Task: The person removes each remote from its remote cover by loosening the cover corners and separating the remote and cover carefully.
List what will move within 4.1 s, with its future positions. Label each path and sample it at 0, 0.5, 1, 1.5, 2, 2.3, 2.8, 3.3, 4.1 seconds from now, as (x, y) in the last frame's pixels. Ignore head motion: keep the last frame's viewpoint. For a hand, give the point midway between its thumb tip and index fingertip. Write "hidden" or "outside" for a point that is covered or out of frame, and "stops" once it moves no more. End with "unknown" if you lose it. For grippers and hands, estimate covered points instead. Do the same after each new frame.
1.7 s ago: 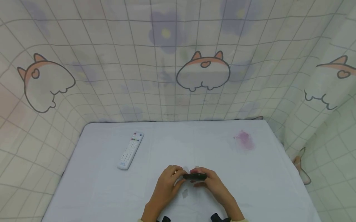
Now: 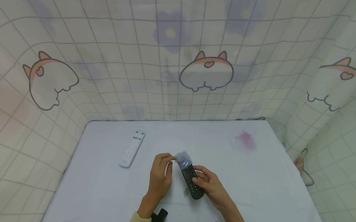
left hand: (173, 157) (176, 153) (177, 156) (176, 157) (177, 159) (177, 157) (175, 156) (176, 158) (180, 155)

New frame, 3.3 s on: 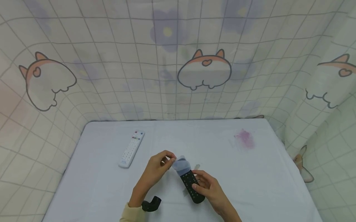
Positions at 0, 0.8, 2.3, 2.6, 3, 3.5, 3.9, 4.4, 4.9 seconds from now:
translucent remote cover: (181, 166) (180, 166) (177, 165) (177, 165) (178, 163) (177, 164) (176, 164) (175, 164) (174, 163)

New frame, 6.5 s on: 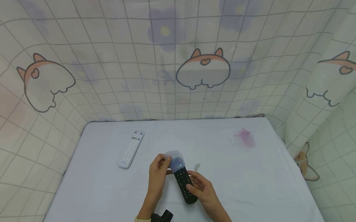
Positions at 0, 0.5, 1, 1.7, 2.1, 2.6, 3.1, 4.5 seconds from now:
translucent remote cover: (175, 161) (173, 160) (170, 158) (167, 152) (172, 149) (173, 139) (175, 129) (175, 133)
left hand: (171, 155) (169, 154) (166, 152) (164, 147) (168, 144) (170, 134) (174, 125) (174, 129)

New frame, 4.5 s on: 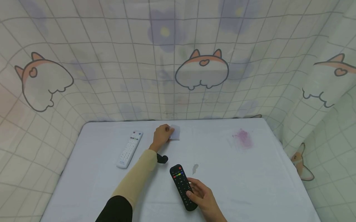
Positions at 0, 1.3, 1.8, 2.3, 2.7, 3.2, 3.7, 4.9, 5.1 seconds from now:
black remote control: (184, 187) (186, 180) (186, 174) (186, 170) (184, 168) (185, 165) (187, 156) (188, 144) (188, 143)
left hand: (172, 129) (166, 131) (164, 136) (171, 145) (177, 154) (180, 155) (182, 147) (183, 141) (183, 140)
right hand: (185, 181) (188, 174) (188, 169) (187, 166) (186, 164) (187, 161) (190, 154) (191, 141) (190, 140)

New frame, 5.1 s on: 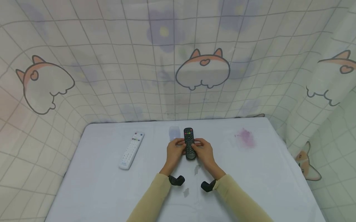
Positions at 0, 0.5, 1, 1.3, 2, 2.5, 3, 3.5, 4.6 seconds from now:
left hand: (185, 141) (185, 141) (185, 141) (184, 142) (164, 139) (144, 143) (128, 151) (125, 154) (130, 155)
right hand: (192, 141) (192, 141) (192, 141) (193, 141) (184, 139) (164, 146) (149, 152) (141, 154) (140, 160)

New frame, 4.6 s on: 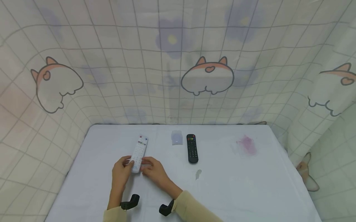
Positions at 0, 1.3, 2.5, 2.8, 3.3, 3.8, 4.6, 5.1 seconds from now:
white remote in clear cover: (139, 154) (145, 159) (169, 162) (172, 168) (174, 176) (176, 179) (181, 181) (179, 180)
left hand: (133, 157) (141, 155) (163, 154) (170, 158) (176, 163) (178, 165) (183, 167) (181, 168)
right hand: (142, 162) (148, 156) (172, 151) (178, 153) (181, 155) (183, 158) (189, 157) (190, 157)

